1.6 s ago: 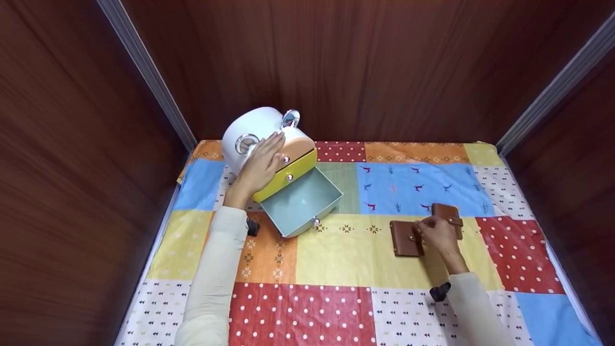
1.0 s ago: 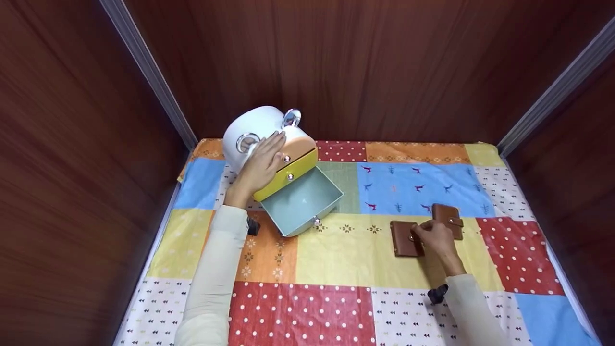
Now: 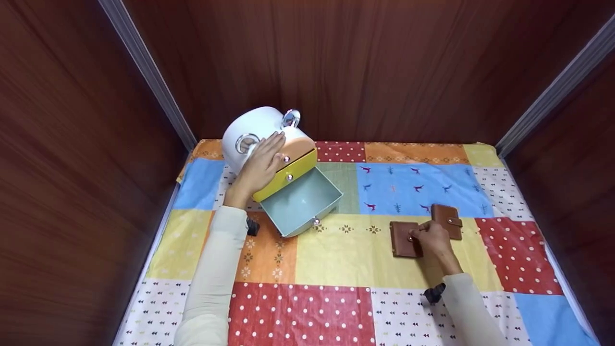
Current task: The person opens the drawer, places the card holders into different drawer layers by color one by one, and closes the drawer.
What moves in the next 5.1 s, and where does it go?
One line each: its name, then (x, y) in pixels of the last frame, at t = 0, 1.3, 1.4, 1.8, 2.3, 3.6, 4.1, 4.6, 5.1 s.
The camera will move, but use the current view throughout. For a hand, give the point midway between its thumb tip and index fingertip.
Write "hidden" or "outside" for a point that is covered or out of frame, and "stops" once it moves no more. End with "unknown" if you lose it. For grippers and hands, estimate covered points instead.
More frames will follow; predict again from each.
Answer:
brown leather card holder: (406, 239) (405, 238) (404, 237) (404, 235) (405, 227) (396, 210) (390, 202) (381, 197) (368, 193)
right hand: (420, 229) (418, 226) (417, 225) (415, 223) (416, 215) (408, 197) (402, 189) (392, 184) (380, 179)

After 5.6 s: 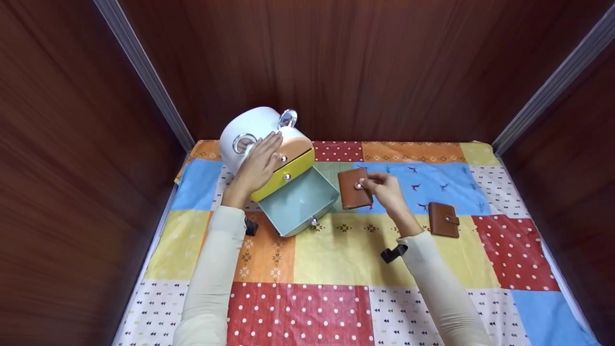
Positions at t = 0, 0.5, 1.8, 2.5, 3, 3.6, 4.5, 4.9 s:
brown leather card holder: (355, 188) (343, 186) (317, 189) (307, 191) (301, 194) (296, 200) (291, 207) (293, 209)
right hand: (366, 175) (354, 174) (326, 176) (315, 180) (309, 183) (304, 189) (300, 196) (301, 196)

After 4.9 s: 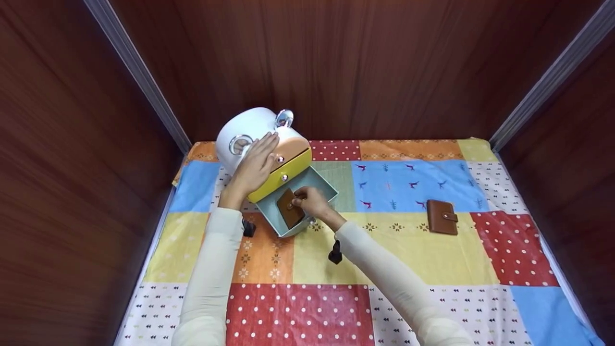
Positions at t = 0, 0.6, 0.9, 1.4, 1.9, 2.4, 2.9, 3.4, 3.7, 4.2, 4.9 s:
right hand: (299, 196) (303, 195) (307, 192) (309, 191) (312, 189) (318, 186) (326, 183) (336, 183) (343, 183) (358, 178) (377, 175)

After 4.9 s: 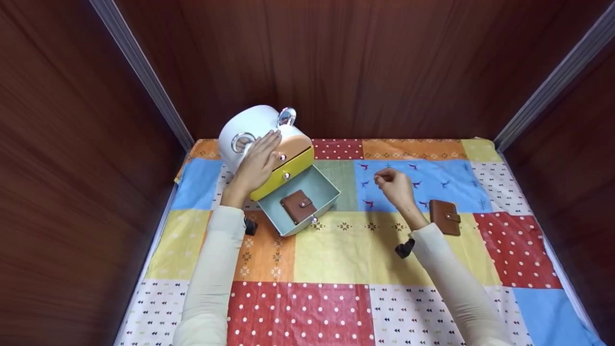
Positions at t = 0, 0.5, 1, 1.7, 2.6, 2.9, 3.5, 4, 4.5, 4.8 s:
right hand: (380, 174) (396, 172) (411, 171) (429, 176) (444, 184) (448, 189) (453, 199) (456, 207) (456, 211) (455, 212)

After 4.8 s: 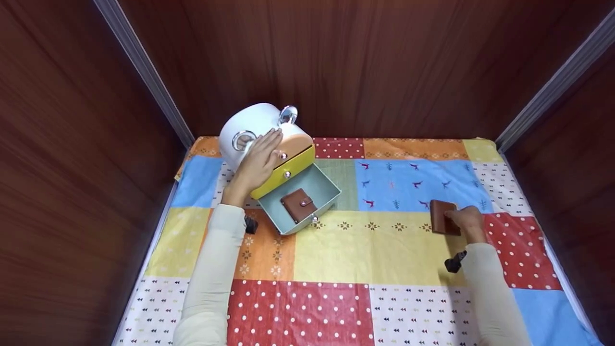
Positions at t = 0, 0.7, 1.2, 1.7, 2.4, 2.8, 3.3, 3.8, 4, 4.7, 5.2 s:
brown leather card holder: (446, 217) (445, 217) (445, 217) (444, 216) (442, 215) (440, 213) (439, 210) (437, 206) (435, 204) (429, 199) (422, 195)
right hand: (456, 213) (456, 213) (454, 213) (453, 210) (455, 209) (453, 207) (451, 204) (449, 198) (447, 197) (442, 191) (436, 185)

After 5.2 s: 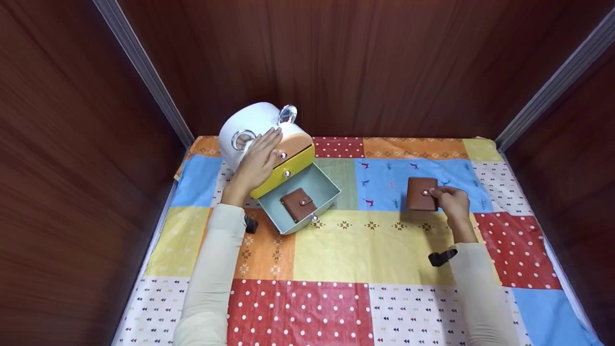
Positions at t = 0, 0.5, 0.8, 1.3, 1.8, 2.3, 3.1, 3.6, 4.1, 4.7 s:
brown leather card holder: (422, 194) (419, 191) (416, 189) (413, 187) (407, 186) (399, 183) (386, 182) (376, 180) (367, 179) (356, 180)
right hand: (436, 185) (432, 182) (430, 180) (426, 176) (421, 175) (413, 172) (400, 171) (391, 169) (380, 168) (370, 168)

